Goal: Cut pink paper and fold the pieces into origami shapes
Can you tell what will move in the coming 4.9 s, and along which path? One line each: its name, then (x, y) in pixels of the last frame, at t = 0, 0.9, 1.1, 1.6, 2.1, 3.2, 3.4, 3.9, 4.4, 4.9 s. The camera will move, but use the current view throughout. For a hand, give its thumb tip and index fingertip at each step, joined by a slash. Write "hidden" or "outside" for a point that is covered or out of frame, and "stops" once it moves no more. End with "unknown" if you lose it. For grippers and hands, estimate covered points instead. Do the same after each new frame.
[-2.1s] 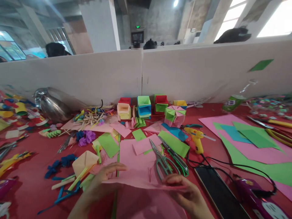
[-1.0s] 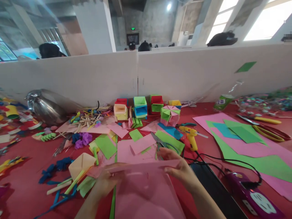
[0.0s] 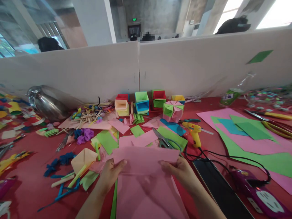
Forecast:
pink paper sheet: (145, 160) (151, 161) (153, 164) (150, 163) (147, 182) (142, 171) (142, 171) (141, 172) (143, 172) (144, 173)
pink paper sheet: hidden hidden (116, 143) (108, 141) stops
right hand: (161, 161)/(159, 159) (170, 153)/(172, 156) (171, 153)/(173, 156) (168, 154)/(167, 151) (167, 204)/(158, 182) (167, 179)/(161, 171) (168, 178)/(165, 172) (168, 178)/(167, 171) (173, 183)/(169, 177) (176, 188)/(174, 189)

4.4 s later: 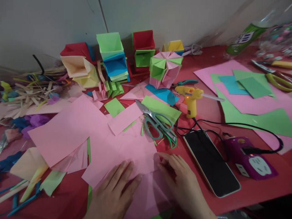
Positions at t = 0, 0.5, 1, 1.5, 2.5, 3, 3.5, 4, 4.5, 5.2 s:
left hand: (129, 188)/(141, 175) (131, 189)/(140, 176) (139, 208)/(146, 176) (143, 211)/(148, 176) (148, 206)/(154, 175) (148, 206)/(153, 175) (149, 205)/(151, 174) (106, 171)/(105, 176) (109, 167)/(106, 174) (131, 195)/(142, 177)
right hand: (161, 164)/(157, 157) (165, 169)/(162, 169) (163, 172)/(160, 172) (161, 170)/(159, 171) (169, 184)/(161, 175) (170, 184)/(161, 175) (162, 187)/(152, 175) (158, 183)/(149, 171) (157, 179)/(148, 169) (154, 179)/(146, 171)

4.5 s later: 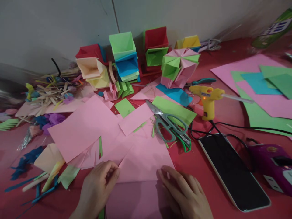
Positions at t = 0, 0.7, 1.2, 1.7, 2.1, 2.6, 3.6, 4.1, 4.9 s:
pink paper sheet: (135, 162) (132, 158) (132, 158) (132, 157) (132, 156) (133, 160) (139, 163) (135, 158) (138, 165)
left hand: (119, 168)/(117, 175) (142, 198)/(153, 180) (141, 200)/(153, 180) (141, 199)/(154, 180) (141, 200)/(153, 180) (133, 208)/(138, 178) outside/(142, 183) outside/(151, 182) (127, 218)/(133, 185)
right hand: (170, 185)/(159, 173) (167, 185)/(158, 175) (166, 185)/(157, 174) (164, 192)/(156, 178) (168, 197)/(159, 181) (169, 198)/(161, 180) (178, 183)/(177, 173) (167, 173)/(168, 172) (180, 195)/(175, 184)

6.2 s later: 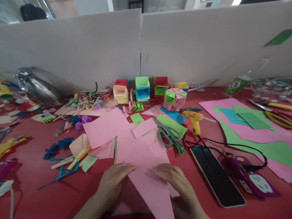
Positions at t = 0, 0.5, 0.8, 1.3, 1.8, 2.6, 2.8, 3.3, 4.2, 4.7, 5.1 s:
pink paper sheet: (148, 179) (144, 168) (143, 170) (143, 171) (143, 169) (143, 162) (142, 159) (140, 155) stops
left hand: (126, 171)/(136, 165) (127, 163)/(127, 154) (126, 164)/(127, 151) (128, 180)/(136, 166) (133, 185)/(136, 162) (131, 176)/(133, 170) (128, 165)/(129, 165) (124, 157)/(121, 144) (144, 196)/(143, 164) stops
right hand: (161, 189)/(154, 178) (157, 158)/(167, 171) (158, 158)/(157, 147) (148, 156)/(141, 147) (157, 172)/(149, 160) (158, 169)/(155, 165) (155, 176)/(154, 161) (157, 156)/(156, 159) (161, 160)/(157, 149) (162, 162)/(156, 151) (161, 160)/(155, 151)

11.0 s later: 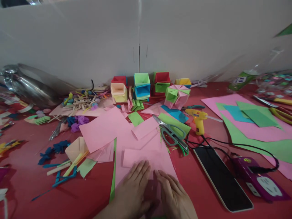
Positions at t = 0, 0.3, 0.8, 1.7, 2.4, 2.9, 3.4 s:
grey-green handled scissors: (168, 131) (168, 131) (168, 131) (162, 129) (149, 129) (152, 131) (152, 131)
green utility knife: (182, 145) (182, 145) (182, 145) (182, 145) (182, 145) (173, 137) (181, 136)
left hand: (154, 203)/(151, 168) (139, 197)/(135, 167) (131, 188)/(127, 162) (136, 166)/(143, 153) (136, 160)/(139, 157) (141, 164)/(144, 149) (139, 159)/(146, 158)
right hand: (165, 186)/(155, 175) (169, 187)/(156, 174) (177, 175)/(168, 169) (164, 134)/(164, 128) (151, 132)/(151, 128) (181, 146)/(179, 141) (182, 143)/(184, 140)

